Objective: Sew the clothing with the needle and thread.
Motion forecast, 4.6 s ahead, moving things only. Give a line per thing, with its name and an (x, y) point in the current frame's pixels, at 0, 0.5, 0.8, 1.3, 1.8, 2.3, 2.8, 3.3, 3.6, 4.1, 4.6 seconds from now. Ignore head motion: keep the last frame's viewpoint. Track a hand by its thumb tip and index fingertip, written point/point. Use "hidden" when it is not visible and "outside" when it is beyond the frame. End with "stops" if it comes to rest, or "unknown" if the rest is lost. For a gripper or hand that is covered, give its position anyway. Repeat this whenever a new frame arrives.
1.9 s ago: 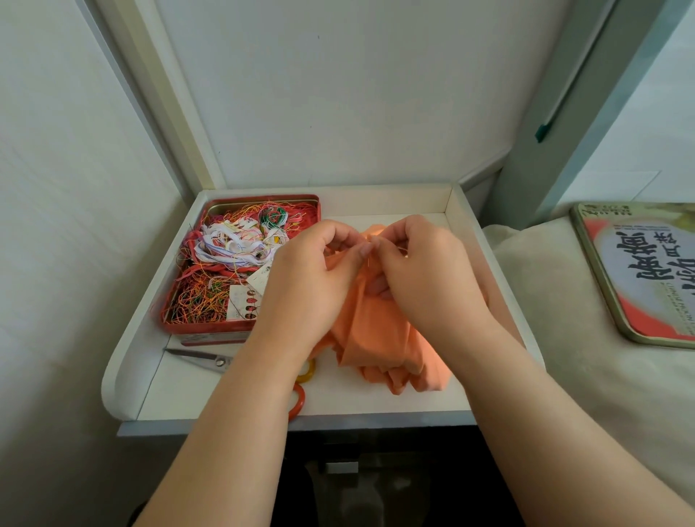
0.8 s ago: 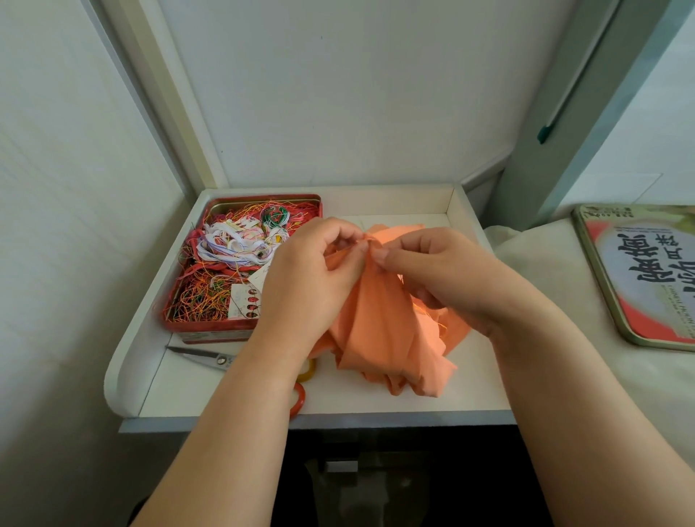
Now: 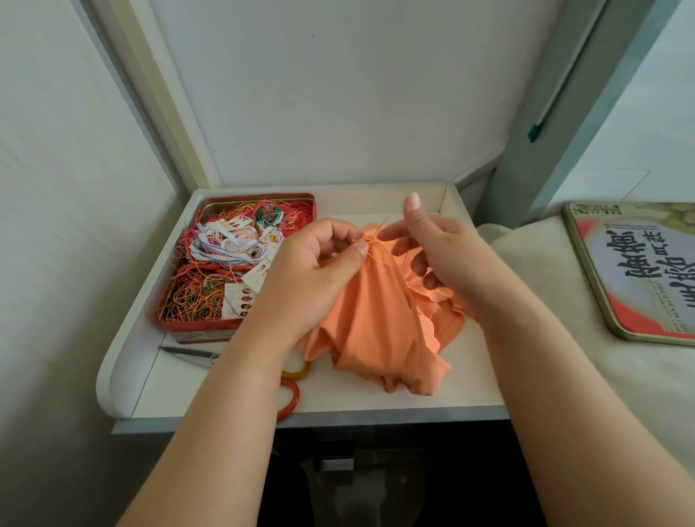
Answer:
sewing needle with orange thread: (383, 223) (413, 213) (467, 200) (458, 192) (483, 185) (470, 193) (443, 189) (441, 193) (441, 215) (447, 225) (365, 243)
left hand: (364, 245)/(368, 241) (376, 270)/(379, 261) (375, 286)/(379, 285) (369, 259)/(374, 280) (373, 262)/(380, 288) (393, 277)/(380, 301) (374, 278)/(384, 272) (360, 262)/(369, 248) (380, 263)/(369, 278) (320, 252)/(332, 256) (349, 251)/(347, 248)
right hand: (404, 191)/(379, 241) (417, 197)/(399, 222) (469, 199)/(454, 211) (430, 206)/(437, 215) (478, 190)/(469, 206) (467, 194)/(456, 217) (444, 189)/(431, 214) (441, 196)/(429, 221) (437, 219)/(433, 242) (448, 221)/(437, 237) (360, 241)/(359, 275)

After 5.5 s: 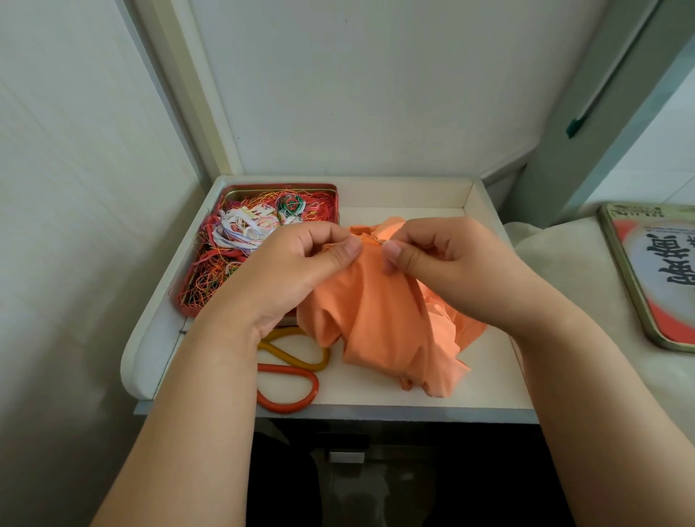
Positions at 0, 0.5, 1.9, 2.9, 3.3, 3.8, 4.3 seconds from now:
orange garment: (387, 309) (388, 308) (395, 309) (397, 311) (398, 313) (403, 311) (408, 311)
sewing needle with orange thread: (376, 241) (375, 242) (382, 239) (384, 243) (385, 252) (387, 238) (398, 234)
left hand: (363, 245)/(373, 252) (373, 257)/(372, 246) (371, 222)/(367, 254) (376, 240)/(376, 248) (378, 249)/(379, 252) (387, 239)/(386, 236) (396, 242)/(398, 242)
right hand: (384, 245)/(385, 273) (389, 243)/(387, 268) (390, 245)/(394, 269) (392, 248)/(399, 270) (394, 256)/(401, 275) (390, 233)/(401, 264) (391, 228)/(402, 275)

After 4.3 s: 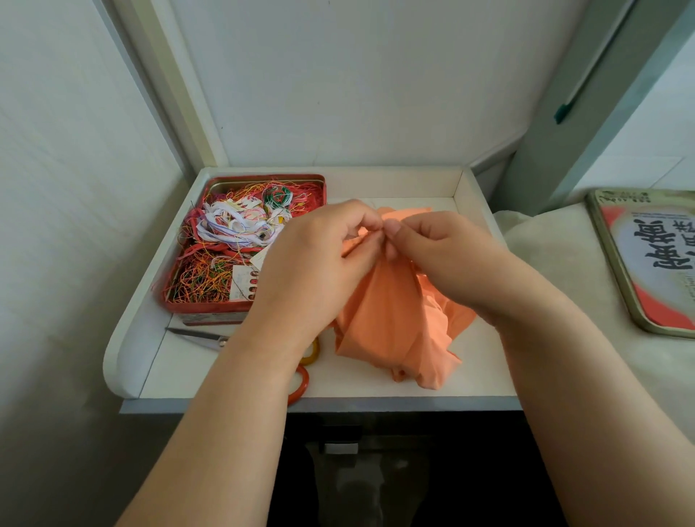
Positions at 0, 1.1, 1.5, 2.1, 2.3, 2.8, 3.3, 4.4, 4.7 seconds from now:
orange garment: (395, 302) (402, 306) (399, 305) (412, 308) (411, 308) (412, 310) (407, 312) (394, 302) (396, 305)
sewing needle with orange thread: (384, 223) (451, 197) (409, 238) (489, 172) (512, 149) (502, 177) (462, 241) (485, 197) (459, 185)
left hand: (382, 231)/(384, 232) (395, 260)/(397, 264) (401, 252)/(397, 256) (426, 279)/(425, 280) (417, 290)/(420, 291) (418, 325)/(431, 319) (408, 309)/(420, 301) (366, 278)/(379, 278) (395, 293)/(404, 290)
right hand: (377, 217)/(389, 265) (440, 196)/(460, 211) (409, 241)/(431, 249) (473, 179)/(471, 184) (506, 155)/(483, 171) (495, 171)/(504, 171) (442, 247)/(458, 256) (459, 199)/(472, 205) (448, 177)/(458, 188)

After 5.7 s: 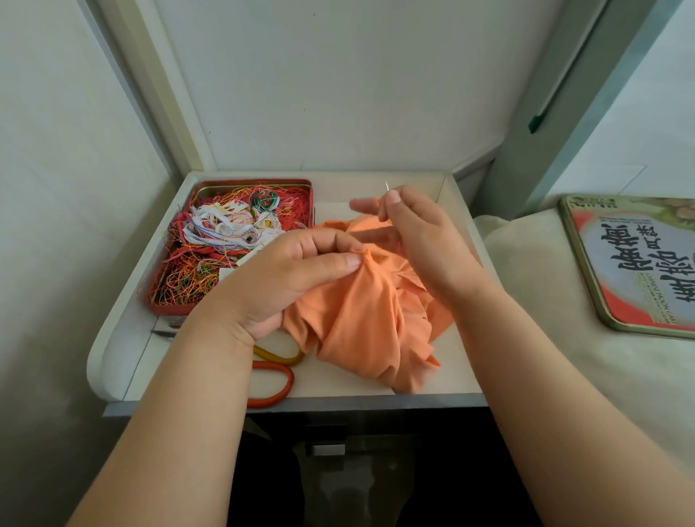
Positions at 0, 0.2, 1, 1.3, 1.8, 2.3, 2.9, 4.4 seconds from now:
sewing needle with orange thread: (388, 190) (384, 189) (372, 213) (372, 219) (374, 211) (375, 209) (360, 218) (379, 201)
left hand: (364, 267)/(370, 262) (351, 249)/(358, 244) (342, 233)/(345, 226) (342, 235)/(329, 219) (353, 238)/(350, 204) (344, 232)/(365, 212) (349, 232)/(348, 229) (352, 230)/(357, 226)
right hand: (388, 194)/(379, 219) (385, 192)/(375, 221) (358, 236)/(370, 243) (354, 239)/(349, 245) (353, 208)/(352, 243) (352, 227)/(364, 238) (354, 225)/(361, 228) (371, 205)/(369, 221)

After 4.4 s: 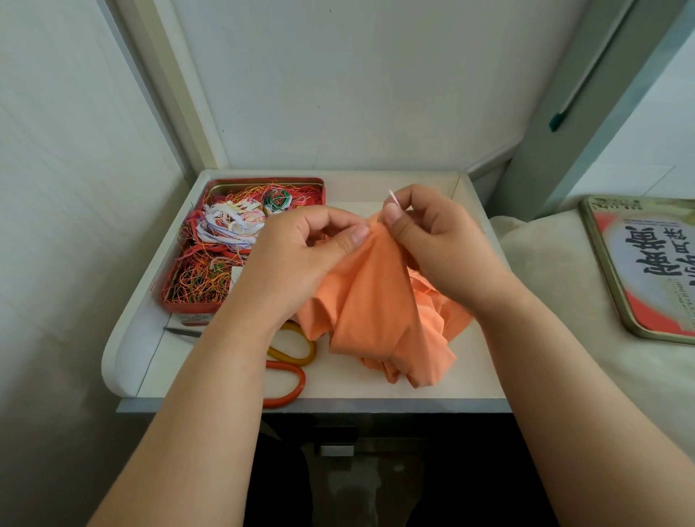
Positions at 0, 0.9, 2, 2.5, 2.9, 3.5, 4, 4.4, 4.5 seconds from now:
sewing needle with orange thread: (395, 201) (402, 202) (380, 216) (351, 255) (359, 252) (367, 251) (366, 234) (370, 242) (369, 242)
left hand: (368, 230)/(373, 226) (384, 264)/(385, 253) (353, 262)/(347, 245) (352, 256)/(361, 251) (341, 238)/(342, 265) (347, 238)/(349, 245) (367, 232)/(363, 235) (351, 230)/(353, 234) (350, 229)/(352, 233)
right hand: (387, 205)/(385, 221) (385, 209)/(391, 248) (384, 234)/(374, 238) (366, 261)/(372, 269) (375, 261)/(379, 267) (386, 261)/(390, 267) (371, 232)/(379, 247) (375, 262)/(379, 280) (384, 256)/(382, 272)

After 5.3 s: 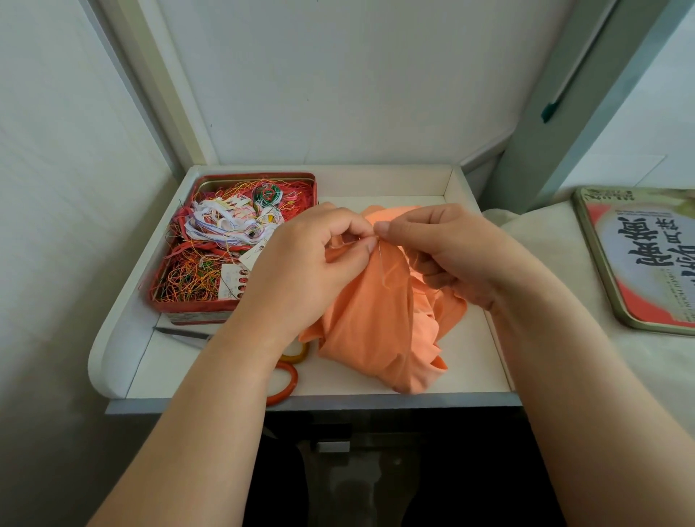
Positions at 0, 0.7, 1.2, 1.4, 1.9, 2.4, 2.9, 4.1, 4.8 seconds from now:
orange garment: (382, 302) (392, 310) (384, 308) (381, 302) (378, 302) (377, 300) (376, 300) (371, 307) (367, 308)
sewing needle with orange thread: (375, 229) (409, 196) (420, 207) (436, 212) (456, 194) (466, 172) (431, 181) (382, 227) (371, 259)
left hand: (371, 241)/(376, 243) (406, 285)/(410, 298) (395, 275)/(394, 286) (374, 261)/(375, 280) (358, 263)/(346, 286) (361, 258)/(349, 283) (367, 255)/(370, 277) (372, 266)/(380, 264) (362, 227)/(376, 259)
right hand: (372, 230)/(402, 253) (408, 190)/(401, 210) (419, 206)/(404, 216) (430, 209)/(432, 207) (439, 191)/(452, 197) (467, 172)/(446, 176) (424, 178)/(410, 196) (369, 233)/(378, 241) (354, 281)/(354, 253)

